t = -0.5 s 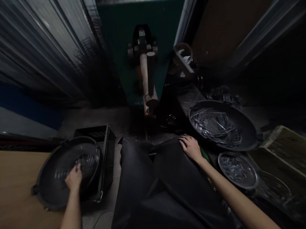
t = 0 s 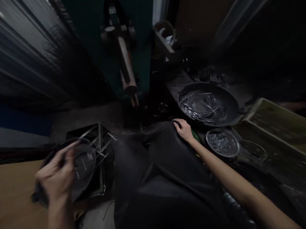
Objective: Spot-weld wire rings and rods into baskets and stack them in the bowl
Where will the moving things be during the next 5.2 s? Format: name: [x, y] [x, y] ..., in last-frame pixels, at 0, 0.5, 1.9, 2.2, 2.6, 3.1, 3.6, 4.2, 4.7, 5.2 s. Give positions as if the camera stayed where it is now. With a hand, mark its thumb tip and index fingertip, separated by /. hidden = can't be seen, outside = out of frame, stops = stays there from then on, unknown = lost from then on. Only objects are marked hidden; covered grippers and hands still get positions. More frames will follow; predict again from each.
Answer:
round wire basket: [98, 143] [155, 142] [157, 143] [155, 137] [145, 123] [143, 119] [141, 118] [138, 116] [141, 119] [141, 119]
U-shaped wire handle: hidden hidden [150, 102] [153, 105] [144, 103] hidden hidden [138, 100] [142, 100] [142, 100]
left hand: [75, 152]/[71, 142] [148, 124]/[147, 116] [157, 152]/[148, 131] [149, 139]/[139, 126] [141, 124]/[130, 113] [138, 120]/[126, 109] [136, 118]/[123, 103] [135, 115]/[129, 108] [123, 143]/[107, 136] [178, 129]/[183, 123]
right hand: [177, 123]/[174, 121] [193, 117]/[194, 117] [151, 116]/[154, 123] [147, 113]/[149, 114] [138, 98]/[140, 99] [132, 96]/[138, 97] [133, 96]/[138, 97] [133, 91]/[134, 95] [199, 105]/[197, 105] [236, 70]/[238, 72]

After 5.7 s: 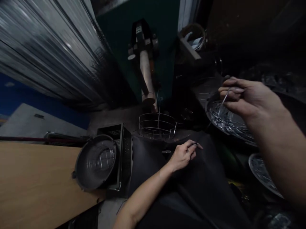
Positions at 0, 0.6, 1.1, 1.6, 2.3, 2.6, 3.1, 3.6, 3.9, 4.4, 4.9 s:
round wire basket: [158, 127] [159, 126] [157, 127] [162, 133] [170, 143] [184, 171] [175, 162] [170, 160] [168, 162] [170, 157] [166, 146]
U-shaped wire handle: [160, 105] [163, 106] hidden hidden [168, 104] [172, 120] [169, 122] [164, 119] [167, 122] [175, 117] [168, 108]
U-shaped wire handle: [225, 100] [169, 93] [157, 107] [164, 105] [175, 102] [172, 120] [169, 122] [176, 128] [170, 123] [175, 120] [168, 111]
left hand: [198, 144]/[204, 149] [149, 126]/[140, 109] [145, 123]/[135, 114] unknown
right hand: [226, 82]/[229, 86] [165, 98]/[165, 100] [151, 101]/[155, 102] [149, 103]/[155, 104] [171, 102]/[175, 105] [193, 131]/[186, 128] [166, 118]/[160, 115] [171, 118]/[165, 112] [170, 151]/[166, 148] [168, 153]/[170, 153] [158, 124]/[164, 123]

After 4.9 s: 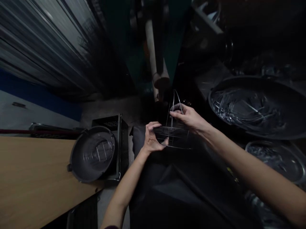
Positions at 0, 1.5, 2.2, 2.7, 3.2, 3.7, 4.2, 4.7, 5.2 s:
round wire basket: [173, 137] [165, 113] [166, 114] [165, 113] [158, 113] [160, 113] [181, 124] [187, 160] [185, 191]
U-shaped wire handle: [174, 97] hidden hidden hidden hidden hidden [183, 95] [184, 113] [181, 126]
U-shaped wire handle: [178, 98] hidden hidden [168, 96] [167, 95] [166, 94] [190, 94] [186, 114] [182, 127]
left hand: [168, 139]/[162, 125] [160, 116]/[151, 102] [158, 113]/[150, 99] [155, 114]/[148, 105] [151, 112]/[143, 104] [151, 113]/[146, 104] [165, 118]/[168, 114] [163, 119]/[162, 127] [166, 130]/[169, 126]
right hand: [169, 112]/[173, 111] [160, 91]/[167, 91] [163, 84]/[168, 87] [163, 89]/[167, 88] [156, 88]/[162, 87] [160, 82]/[164, 81] [166, 122]/[165, 125] [214, 122]/[200, 121] [191, 131]/[191, 134]

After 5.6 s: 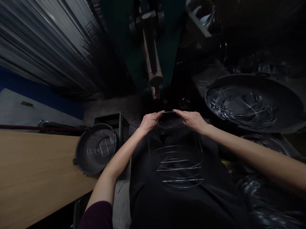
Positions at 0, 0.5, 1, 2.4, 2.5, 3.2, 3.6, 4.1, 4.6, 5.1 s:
round wire basket: [179, 168] [179, 166] [177, 161] [172, 159] [171, 158] [173, 146] [153, 130] [154, 116] [146, 114] [142, 117]
U-shaped wire handle: [169, 112] [158, 102] [156, 99] [156, 99] [156, 98] [174, 87] [172, 97] [179, 94] [171, 97] [165, 98]
U-shaped wire handle: [170, 113] [159, 103] [157, 100] [157, 100] [157, 99] [176, 88] [176, 98] [181, 98] [173, 101] [167, 102]
short metal rod: hidden hidden hidden hidden hidden hidden hidden hidden [173, 107] [160, 103]
left hand: [161, 116]/[164, 112] [152, 107]/[154, 106] [150, 103]/[152, 102] [148, 103]/[148, 107] [147, 104]/[148, 107] [144, 141]/[152, 145] [135, 124]/[135, 131] [139, 113]/[143, 115] [131, 115]/[136, 118] [128, 115]/[134, 118]
right hand: [179, 116]/[173, 110] [173, 106]/[164, 101] [171, 102]/[163, 98] [163, 100]/[165, 102] [165, 99]/[167, 102] [200, 99]/[196, 104] [254, 147]/[256, 145] [258, 145]/[258, 148] [172, 107]/[175, 109] [160, 105]/[164, 105]

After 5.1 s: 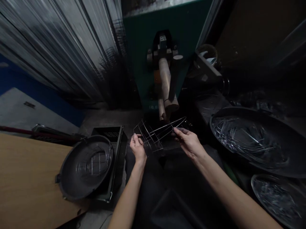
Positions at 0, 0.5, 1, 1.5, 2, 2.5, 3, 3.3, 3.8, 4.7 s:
round wire basket: [149, 137] [146, 137] [148, 138] [148, 137] [146, 137] [147, 147] [156, 158] [155, 150] [160, 142] [150, 141]
U-shaped wire handle: [175, 122] [171, 121] [172, 120] [171, 117] [169, 116] [176, 132] [172, 122] [177, 126] [188, 122] [176, 123]
U-shaped wire handle: [178, 125] [174, 124] [175, 123] [174, 122] [173, 121] [180, 139] [176, 124] [181, 129] [190, 125] [179, 125]
left hand: [135, 133]/[140, 137] [133, 131]/[138, 135] [133, 129]/[137, 133] [133, 127]/[137, 132] [132, 126]/[136, 130] [137, 144]/[143, 147] [136, 147]/[145, 148] [142, 140]/[146, 144] [146, 136]/[149, 136] [136, 134]/[139, 134]
right hand: [172, 129]/[174, 129] [168, 127]/[172, 127] [170, 125]/[174, 126] [173, 132]/[175, 136] [181, 152]/[183, 154] [167, 155]/[163, 153] [172, 168]/[167, 166] [245, 181]/[241, 177] [270, 192]/[277, 202] [175, 129]/[175, 130]

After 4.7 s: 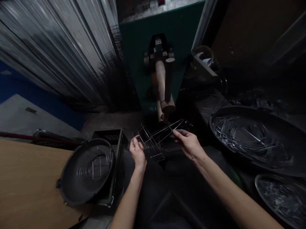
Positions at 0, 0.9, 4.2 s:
round wire basket: [149, 142] [148, 141] [66, 173]
left hand: [134, 137]/[138, 136] [134, 131]/[139, 131] [34, 180]/[46, 177]
right hand: [172, 130]/[174, 131] [167, 127]/[171, 128] unknown

